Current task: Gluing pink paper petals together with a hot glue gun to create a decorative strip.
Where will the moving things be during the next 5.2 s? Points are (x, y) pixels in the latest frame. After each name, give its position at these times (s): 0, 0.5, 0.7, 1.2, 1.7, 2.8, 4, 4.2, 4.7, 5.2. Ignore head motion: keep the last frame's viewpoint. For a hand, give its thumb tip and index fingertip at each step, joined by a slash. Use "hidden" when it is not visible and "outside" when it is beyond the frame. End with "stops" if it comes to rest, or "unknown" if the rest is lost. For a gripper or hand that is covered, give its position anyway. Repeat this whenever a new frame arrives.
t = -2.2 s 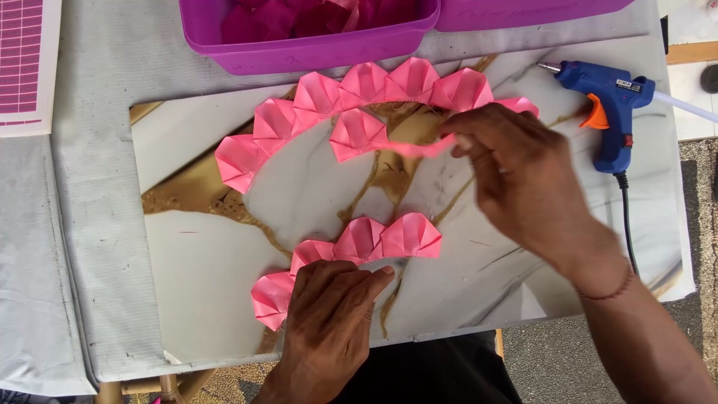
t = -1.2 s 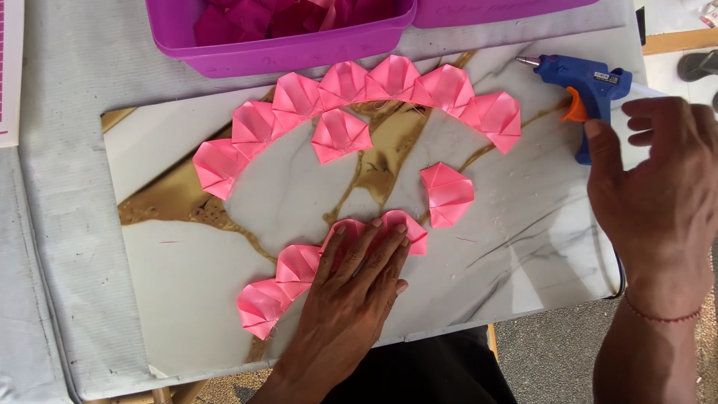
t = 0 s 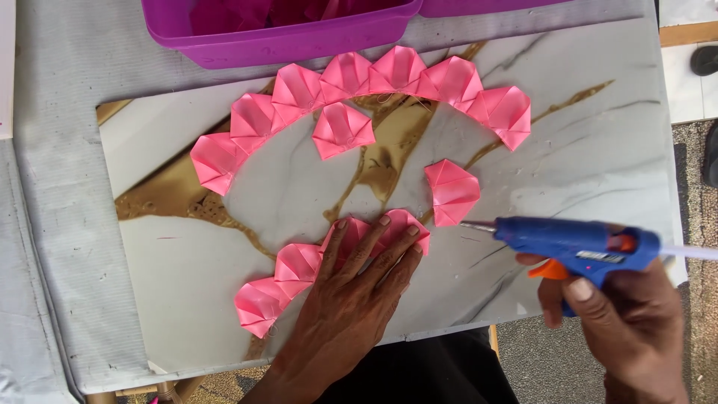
blue hot glue gun: (583, 249) (519, 286) (511, 287) (509, 290) (509, 292) (497, 297) (503, 287) (503, 283) stops
right hand: (574, 286)/(581, 245) (515, 309)/(521, 281) (509, 311)/(522, 278) (506, 315)/(527, 278) (505, 315)/(523, 280) (495, 323)/(514, 283) (502, 310)/(522, 272) (498, 305)/(523, 268) (498, 304)/(521, 266) (492, 306)/(515, 270)

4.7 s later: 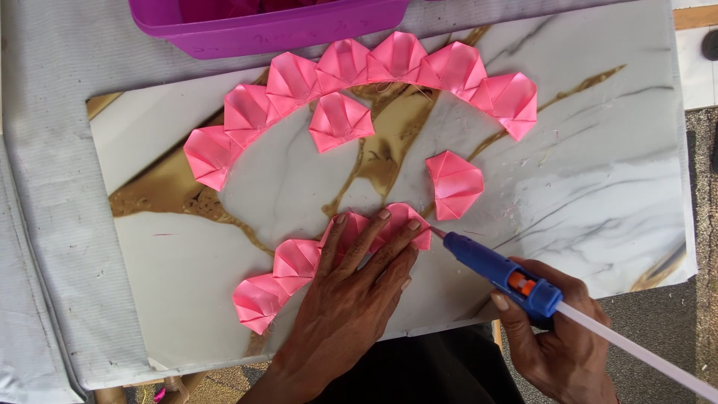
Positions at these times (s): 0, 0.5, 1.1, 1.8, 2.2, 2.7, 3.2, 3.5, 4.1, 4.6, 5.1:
blue hot glue gun: (507, 277) (503, 279) (507, 281) (500, 291) (506, 293) (544, 285) (670, 179) (654, 91) (606, 76) stops
pink folded petal: (454, 184) (454, 184) (454, 184) (454, 184) (454, 184) (454, 184) (454, 184) (454, 184) (454, 184) (452, 187) (483, 250)
right hand: (502, 299)/(526, 261) (496, 301)/(521, 264) (502, 302)/(525, 266) (498, 312)/(518, 274) (503, 316)/(522, 276) (530, 305)/(558, 273) (664, 213)/(690, 210) (660, 109)/(684, 119) (607, 87)/(631, 94) (457, 189)/(484, 186) (493, 228)/(479, 224)

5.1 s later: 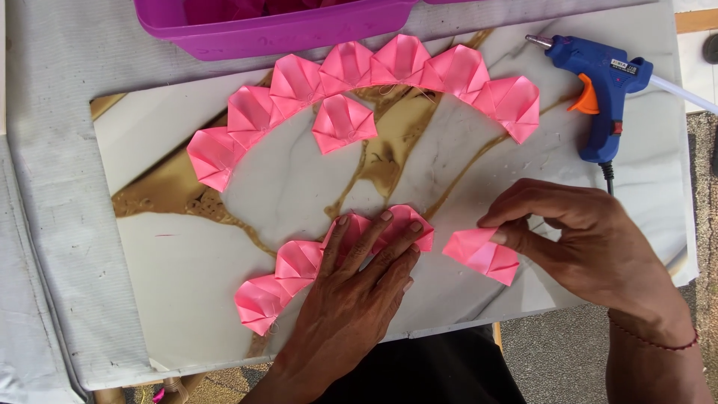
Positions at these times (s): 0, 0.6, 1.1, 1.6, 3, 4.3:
pink folded petal: (482, 254) (462, 247) (459, 244) (457, 243) (455, 235) (456, 232)
left hand: (402, 275)/(421, 240) (403, 275)/(421, 237) (389, 277)/(423, 247) (395, 275)/(427, 244) (383, 285)/(431, 237) (388, 281)/(430, 245)
right hand: (493, 232)/(479, 228) (456, 226)/(453, 227) (454, 223)/(452, 223) (458, 220)/(447, 223) (497, 260)/(431, 237) (494, 240)/(429, 235)

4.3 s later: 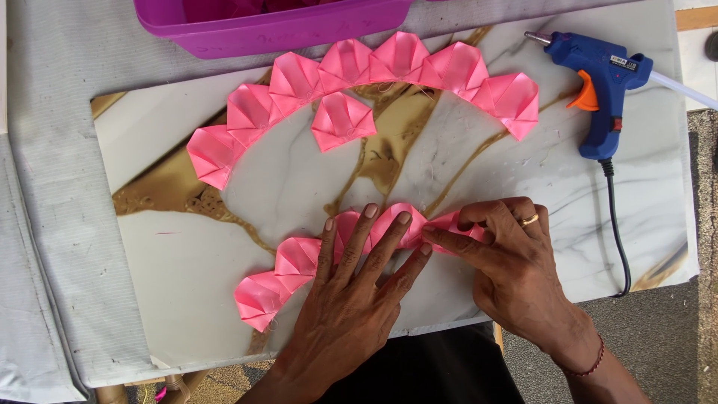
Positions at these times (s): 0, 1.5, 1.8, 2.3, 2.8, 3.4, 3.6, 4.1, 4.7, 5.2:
short pink petal strip: (316, 248) (316, 248) (316, 248) (316, 248) (316, 248) (316, 248) (319, 250) (327, 270) (334, 268) (337, 261)
pink folded petal: (453, 230) (453, 231) (453, 231) (453, 231) (455, 232) (446, 235) (443, 243) (446, 260) (479, 289) (484, 268)
left hand: (386, 279)/(426, 243) (384, 284)/(410, 232) (384, 282)/(412, 233) (386, 280)/(412, 236) (392, 272)/(410, 230) (386, 244)/(412, 204) (389, 245)/(420, 212) (402, 264)/(426, 244) (421, 300)/(396, 243) (422, 285)/(397, 242)
right hand: (491, 238)/(426, 233) (479, 274)/(424, 227) (470, 271)/(425, 226) (482, 285)/(430, 226) (429, 238)/(432, 207) (416, 244)/(419, 228) (420, 252)/(420, 234) (434, 257)/(435, 260) (454, 286)/(434, 281) (463, 284)/(465, 219)

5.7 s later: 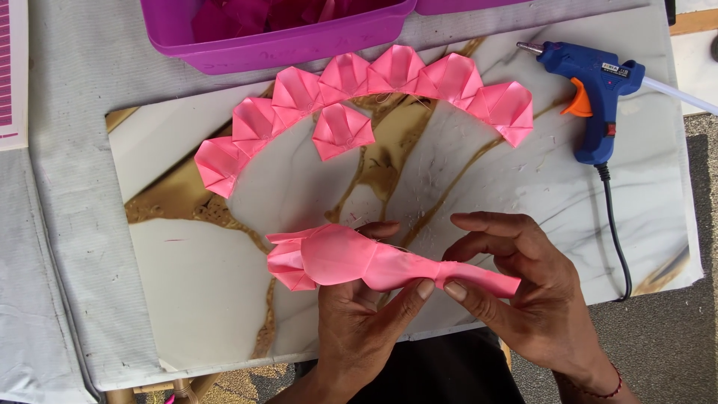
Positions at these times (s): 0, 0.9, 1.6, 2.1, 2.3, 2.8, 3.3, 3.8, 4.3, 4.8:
short pink petal strip: (334, 256) (341, 253) (348, 225) (348, 228) (343, 232) (353, 231) (373, 242) (386, 246) (383, 250) (376, 259)
pink folded petal: (480, 279) (471, 283) (458, 295) (456, 292) (453, 290) (463, 289) (452, 313) (434, 316) (433, 315) (445, 340)
left hand: (428, 279)/(393, 231) (428, 283)/(415, 272) (431, 287)/(391, 250) (428, 284)/(383, 229) (427, 282)/(378, 226) (436, 299)/(385, 231) (405, 282)/(389, 266) (406, 283)/(373, 259) (398, 285)/(365, 255) (381, 278)/(362, 256)
right hand: (446, 286)/(454, 223) (436, 278)/(442, 262) (441, 266)/(457, 236) (443, 264)/(487, 242) (441, 274)/(467, 237) (445, 276)/(484, 256) (440, 267)/(457, 236) (427, 268)/(431, 254) (422, 267)/(474, 260) (417, 313)/(445, 281)

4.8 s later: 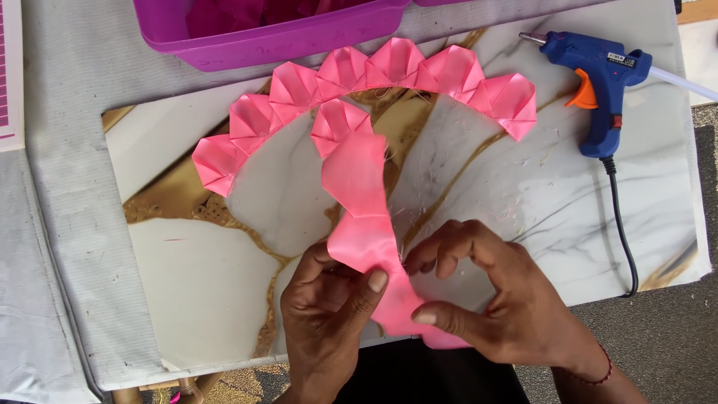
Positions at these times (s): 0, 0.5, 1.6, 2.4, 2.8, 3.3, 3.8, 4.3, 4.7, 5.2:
short pink petal strip: (376, 258) (399, 268) (405, 280) (405, 285) (299, 295) (263, 315) (280, 242) (288, 238) stops
pink folded petal: (447, 340) (473, 349) (464, 358) (467, 352) (452, 317) (400, 308) (409, 242) (404, 234) stops
pink folded petal: (340, 122) (340, 122) (340, 122) (340, 122) (340, 122) (340, 122) (340, 122) (340, 122) (340, 122) (350, 149)
left hand: (380, 277)/(361, 255) (400, 285)/(372, 251) (397, 260)/(351, 214) (391, 269)/(335, 258) (260, 305)/(214, 238) (182, 310)/(188, 294) (126, 283)/(139, 240) (167, 298)/(140, 286) (276, 303)/(268, 303) (356, 269)/(416, 245)
right hand: (418, 313)/(446, 280) (418, 274)/(456, 267) (414, 264)/(454, 262) (418, 266)/(461, 250) (422, 328)/(406, 306) (381, 298)/(383, 256) (421, 247)/(415, 238) (425, 292)/(424, 208) (356, 132)/(350, 107) (369, 151)/(364, 125)

